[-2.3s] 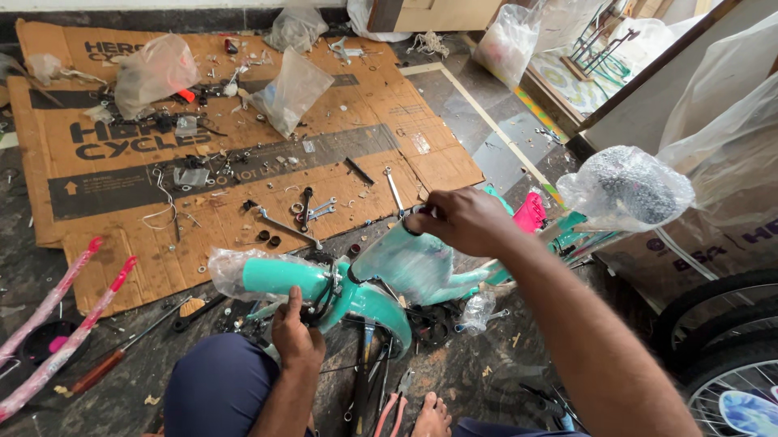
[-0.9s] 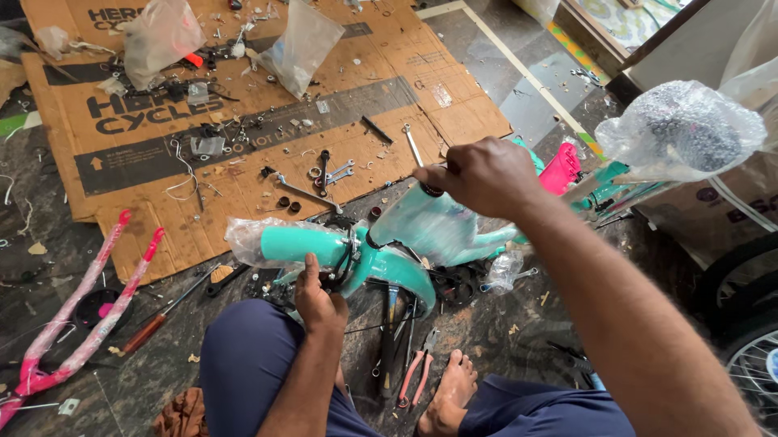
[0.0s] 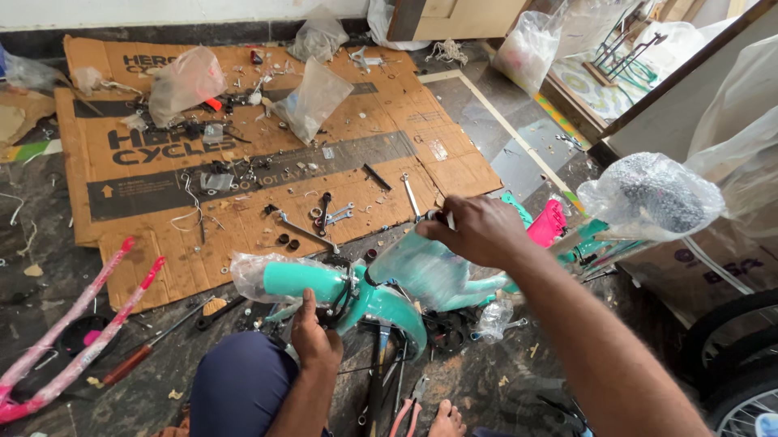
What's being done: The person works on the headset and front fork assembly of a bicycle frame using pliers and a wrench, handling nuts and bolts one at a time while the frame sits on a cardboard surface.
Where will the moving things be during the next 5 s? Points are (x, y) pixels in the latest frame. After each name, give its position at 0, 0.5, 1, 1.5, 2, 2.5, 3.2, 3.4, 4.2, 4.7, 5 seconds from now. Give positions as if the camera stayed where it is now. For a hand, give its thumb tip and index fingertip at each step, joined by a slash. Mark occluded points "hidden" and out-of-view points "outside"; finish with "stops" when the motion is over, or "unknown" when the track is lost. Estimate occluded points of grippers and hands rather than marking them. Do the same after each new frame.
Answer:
left hand: (304, 290)/(312, 286) (305, 290)/(313, 288) (302, 288)/(308, 303) (304, 293)/(312, 301) (303, 290)/(308, 311) (302, 292)/(308, 309) (305, 292)/(313, 290) stops
right hand: (431, 228)/(464, 232) (421, 222)/(458, 229) (419, 234)/(431, 215) (417, 234)/(415, 202) (420, 232)/(431, 196) (421, 225)/(451, 223) (422, 234)/(430, 215) (423, 231)/(434, 206) (421, 234)/(441, 217) (424, 218)/(452, 222) (423, 219)/(454, 227)

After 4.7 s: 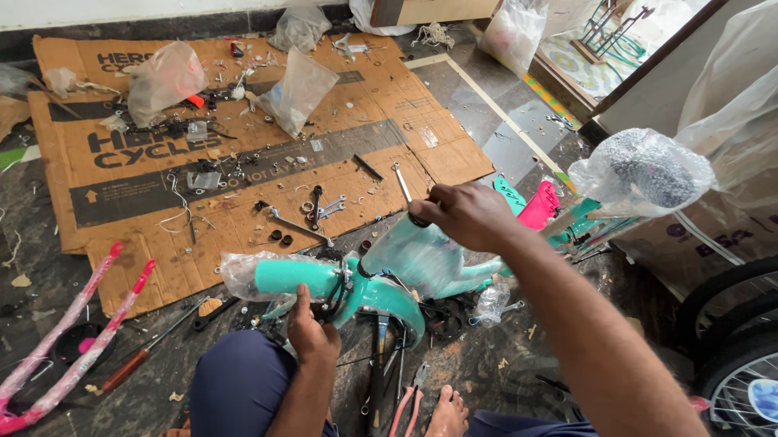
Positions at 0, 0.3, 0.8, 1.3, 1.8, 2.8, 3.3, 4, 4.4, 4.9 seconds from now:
left hand: (297, 287)/(306, 284) (298, 288)/(308, 283) (301, 287)/(309, 283) (293, 289)/(302, 307) stops
right hand: (416, 210)/(445, 213) (416, 211)/(447, 218) (410, 220)/(435, 215) (406, 231)/(411, 193) (401, 215)/(438, 222) (405, 222)/(434, 220) (401, 231)/(407, 207) (402, 213)/(439, 219) (395, 235)/(404, 204) (405, 217)/(443, 221)

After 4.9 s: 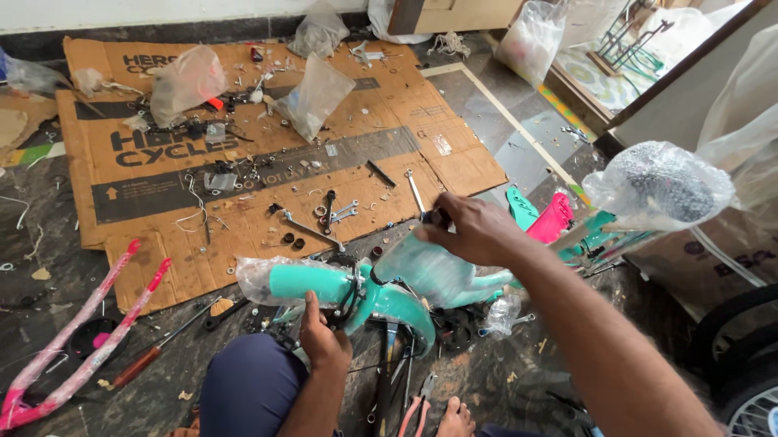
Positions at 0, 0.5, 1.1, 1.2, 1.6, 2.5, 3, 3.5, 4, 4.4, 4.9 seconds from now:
teal bicycle frame: (463, 278) (461, 274) (460, 277) (459, 278) (460, 283) (472, 281) (474, 279) (498, 294) (472, 286) (488, 274) (497, 261)
teal front fork with mudguard: (363, 293) (364, 291) (364, 295) (364, 296) (362, 297) (368, 301) (367, 306) (392, 304) stops
black threaded headset collar: (435, 220) (430, 219) (433, 223) (431, 223) (428, 221) (445, 229) (461, 227) (483, 239) (464, 234) (475, 228) (490, 226)
left hand: (305, 294)/(314, 315) (305, 294)/(314, 314) (309, 302)/(318, 303) (307, 298)/(317, 304) (306, 302)/(319, 318) (462, 246)/(426, 211) (476, 225)/(450, 230) (515, 253)/(484, 247) (474, 238)/(465, 235) (491, 243)/(466, 224) (486, 244)/(451, 207)
right hand: (419, 223)/(457, 227) (416, 214)/(449, 221) (413, 222)/(444, 225) (420, 223)/(453, 228) (421, 235)/(446, 212) (424, 287)/(452, 248) (323, 375)/(327, 357) (327, 370)/(325, 359) (339, 367)/(337, 360) (344, 369)/(341, 350) (430, 389)/(439, 377)

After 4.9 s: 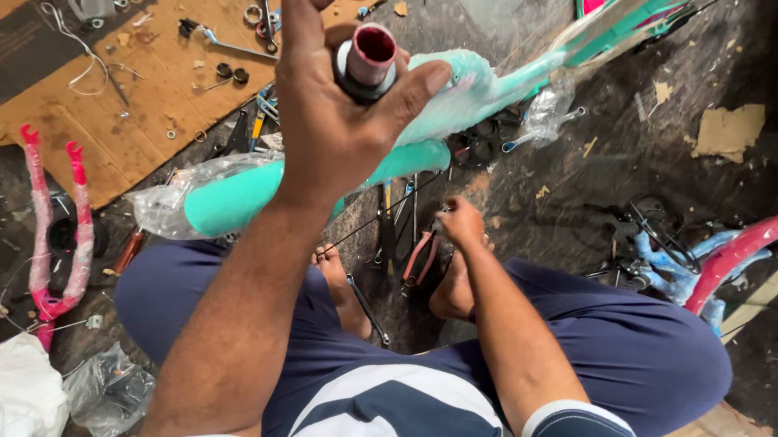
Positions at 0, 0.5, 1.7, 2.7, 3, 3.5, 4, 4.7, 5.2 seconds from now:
teal bicycle frame: (474, 95) (489, 89) (489, 84) (503, 104) (493, 116) (494, 108) (494, 108) (499, 88) (497, 85)
teal front fork with mudguard: (310, 180) (310, 180) (310, 180) (310, 180) (310, 180) (310, 180) (310, 180) (351, 182) (320, 178)
black threaded headset collar: (365, 68) (396, 88) (440, 135) stops
yellow and black adjustable pliers: (258, 119) (258, 119) (258, 119) (284, 110) (280, 45) outside outside outside (566, 131)
left hand: (441, 67)/outside (459, 99)/(390, 30) outside (265, 113)/(251, 85) (278, 68)/(282, 40) outside outside (413, 207)/(387, 121) (368, 218)/(357, 117)
right hand: (438, 213)/(450, 199) (429, 226)/(437, 215) (501, 40)/(497, 15) (538, 107)/(548, 63) (475, 100)/(487, 19) (477, 11)/(467, 6) outside outside (538, 175)/(520, 171)

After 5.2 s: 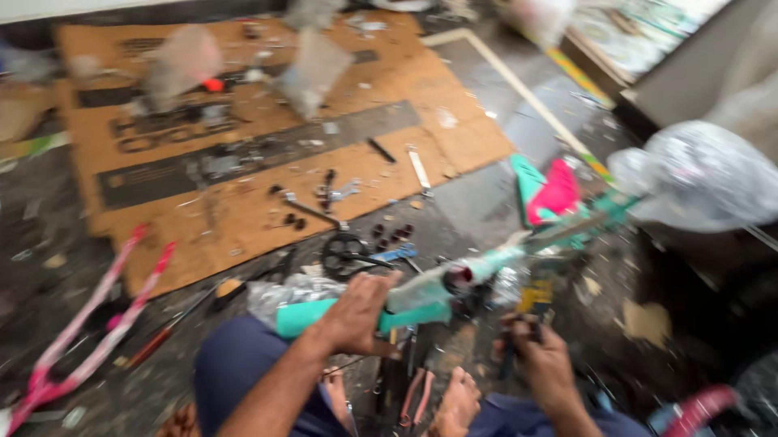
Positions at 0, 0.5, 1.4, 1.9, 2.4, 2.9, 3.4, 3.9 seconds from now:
teal bicycle frame: (480, 267) (492, 256) stops
black threaded headset collar: (455, 278) (455, 278) (451, 271) (454, 270) (450, 266) stops
yellow and black adjustable pliers: (535, 297) (483, 289) (486, 282) (488, 274) (484, 275) (487, 294) (484, 275) (484, 270)
left hand: (393, 354)/(396, 274) (391, 326)/(386, 258) (392, 320)/(384, 257) (397, 321)/(387, 257) (392, 316)/(383, 254) stops
right hand: (521, 327)/(507, 326) (503, 312)/(510, 272) (508, 300)/(522, 261) (518, 284)/(523, 249) (510, 296)/(516, 252) (518, 340)/(528, 319) (515, 287)/(522, 265) (510, 285)/(520, 253)

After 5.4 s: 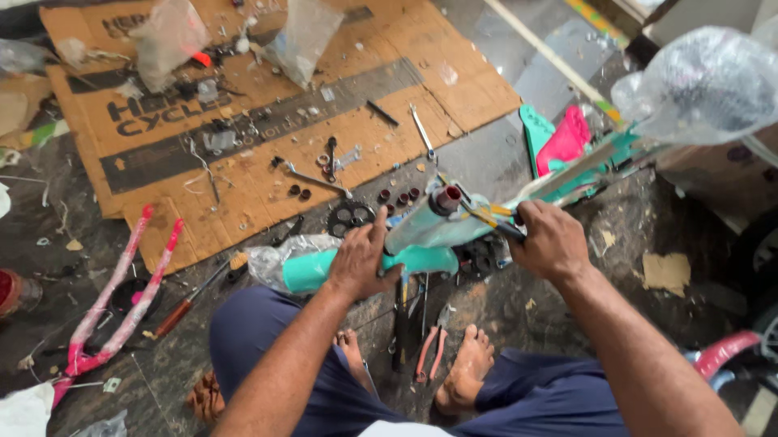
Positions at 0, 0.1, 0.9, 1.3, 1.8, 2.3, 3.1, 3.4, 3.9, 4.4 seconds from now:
teal bicycle frame: (480, 216) (478, 214) (483, 191) (485, 173) (482, 190) (471, 180) (524, 201) (524, 201) (551, 234) (534, 190)
teal front fork with mudguard: (367, 263) (366, 263) (376, 252) (382, 258) (402, 264) stops
yellow and black adjustable pliers: (480, 211) (482, 212) (434, 337) (443, 331) (443, 331) (443, 331) (443, 331) (443, 331) hidden hidden
black ring nut: (305, 194) (305, 194) (305, 194) (305, 194) hidden hidden (503, 168) (509, 167) hidden hidden
left hand: (396, 268)/(378, 205) (396, 262)/(378, 201) (405, 260)/(391, 190) (402, 295)/(401, 201) (314, 199)/(316, 197) (314, 200)/(314, 189) (508, 158)/(498, 167) (503, 146)/(494, 150) (572, 237)/(543, 210) (535, 205)/(512, 188)
right hand: (504, 230)/(520, 217) (513, 231)/(520, 214) (449, 304)/(456, 310) (480, 150)/(483, 137) (512, 204)/(522, 189) (500, 195)/(510, 176) (495, 167)/(498, 145) (501, 167)/(512, 157) unknown

